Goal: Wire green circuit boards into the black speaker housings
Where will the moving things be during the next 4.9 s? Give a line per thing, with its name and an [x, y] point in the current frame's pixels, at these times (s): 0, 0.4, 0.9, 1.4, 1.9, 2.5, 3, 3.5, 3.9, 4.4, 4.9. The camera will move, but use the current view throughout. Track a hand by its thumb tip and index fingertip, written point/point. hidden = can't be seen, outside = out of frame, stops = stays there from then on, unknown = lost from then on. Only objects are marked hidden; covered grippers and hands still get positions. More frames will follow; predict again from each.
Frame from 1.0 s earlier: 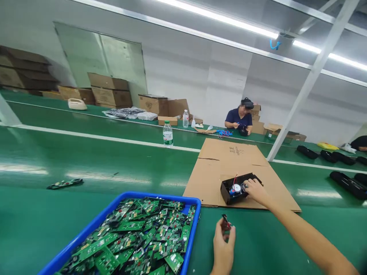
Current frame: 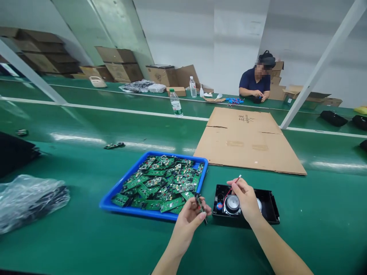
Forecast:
green circuit board: [200, 205] [205, 199] [213, 206] [220, 212] [209, 211] [229, 221] [236, 204] [237, 203] stops
left hand: [206, 209]/[203, 201] [207, 201]/[208, 197] [214, 212]/[217, 198] [218, 220]/[223, 203] [212, 218]/[212, 205] [235, 225]/[232, 218] [242, 208]/[238, 201] [244, 206]/[239, 198] [244, 205]/[242, 202] [244, 205]/[244, 200] [243, 206]/[245, 199]
right hand: [230, 184]/[225, 186] [223, 199]/[217, 198] [221, 204]/[217, 210] [219, 209]/[225, 219] [233, 216]/[234, 211] [241, 191]/[235, 188] [254, 197]/[254, 197] [251, 204]/[247, 207] [251, 206]/[246, 210] [251, 208]/[249, 208] [250, 210]/[247, 209]

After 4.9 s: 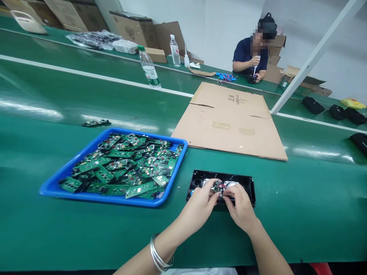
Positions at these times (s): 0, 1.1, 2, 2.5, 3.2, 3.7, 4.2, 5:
left hand: [219, 193]/[224, 185] [220, 187]/[219, 180] [214, 198]/[221, 189] [213, 198]/[221, 188] [214, 193]/[217, 184] [215, 188]/[216, 180] [215, 190]/[217, 182] [213, 188]/[216, 176]
right hand: [227, 196]/[224, 195] [232, 207]/[226, 208] [226, 194]/[224, 195] [221, 186]/[221, 191] [227, 173]/[227, 177] [223, 188]/[220, 189] [222, 189]/[222, 192] [219, 188]/[218, 194]

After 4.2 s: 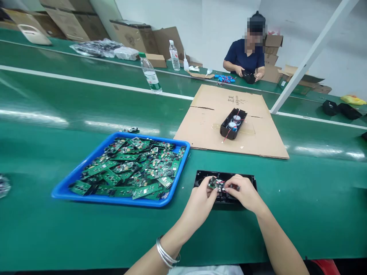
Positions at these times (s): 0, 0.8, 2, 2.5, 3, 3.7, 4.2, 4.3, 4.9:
black speaker housing: [225, 189] [225, 189] [224, 189] [300, 184] [327, 187] [366, 187] [366, 187] [366, 187] hidden
black speaker housing: [233, 124] [233, 124] [233, 124] [236, 122] [234, 139] [225, 179] stops
green circuit board: [216, 184] [215, 184] [217, 185] [311, 164] [347, 181] [346, 160] [346, 160] [346, 160] hidden
green circuit board: [130, 131] [130, 131] [130, 131] [130, 131] [130, 131] [130, 131] [130, 148] [130, 152] [130, 182]
left hand: [218, 188]/[219, 180] [216, 187]/[219, 175] [220, 194]/[215, 191] [223, 129]/[225, 135] [222, 139]/[221, 144] [159, 123]/[161, 122] unknown
right hand: [225, 187]/[225, 191] [222, 187]/[221, 193] [229, 213]/[229, 175] [299, 189]/[314, 183] [325, 186]/[338, 185] unknown

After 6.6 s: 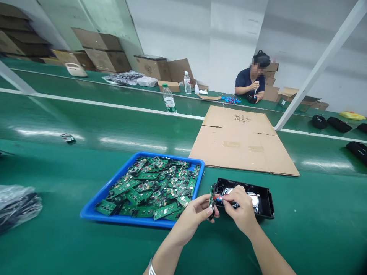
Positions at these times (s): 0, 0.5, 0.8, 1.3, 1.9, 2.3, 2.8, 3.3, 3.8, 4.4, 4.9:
green circuit board: [212, 202] [213, 204] [215, 202] [214, 203] [211, 209] [211, 210] [213, 210] [216, 213] [229, 203] [231, 197] [233, 200]
left hand: [216, 208]/[220, 197] [216, 209]/[220, 203] [219, 213]/[221, 201] [217, 214]/[222, 208] [214, 219]/[220, 207] [215, 222]/[215, 219] [217, 220]/[219, 209] [223, 220]/[222, 209] [237, 208]/[233, 200] [236, 200]/[236, 193] [236, 202]/[238, 196]
right hand: [225, 198]/[222, 202] [219, 202]/[217, 204] [221, 202]/[218, 206] [221, 203]/[217, 207] [220, 211]/[215, 211] [219, 211]/[213, 211] [220, 209]/[214, 211] [248, 213]/[243, 212] [246, 200]/[242, 200] [240, 199]/[237, 202] [240, 201]/[240, 209]

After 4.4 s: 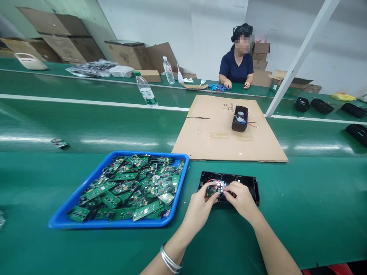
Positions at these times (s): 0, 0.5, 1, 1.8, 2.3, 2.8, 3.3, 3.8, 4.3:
black speaker housing: [229, 189] [229, 189] [229, 189] [229, 189] [229, 189] [229, 189] [229, 189] [225, 190] [238, 188]
green circuit board: [214, 190] [216, 193] [216, 192] [216, 188] [217, 188] [219, 190] [220, 192] [215, 190] [227, 185]
left hand: [219, 193]/[219, 186] [218, 194]/[221, 188] [218, 194]/[223, 193] [216, 189]/[217, 184] [220, 188]/[219, 183] [222, 193]/[226, 189] [220, 195]/[226, 194] [215, 193]/[220, 188] [228, 187]/[225, 187]
right hand: [225, 191]/[221, 194] [225, 193]/[225, 201] [223, 192]/[221, 192] [239, 187]/[235, 181] [228, 192]/[223, 195] [226, 192]/[224, 199] [224, 193]/[222, 190] [231, 205]/[230, 179] [246, 204]/[245, 180]

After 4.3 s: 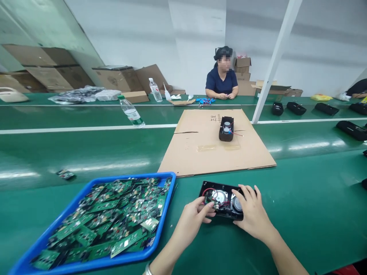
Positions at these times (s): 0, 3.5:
black speaker housing: [225, 202] [283, 187]
right hand: [237, 217]/[233, 192] [210, 202]/[211, 201]

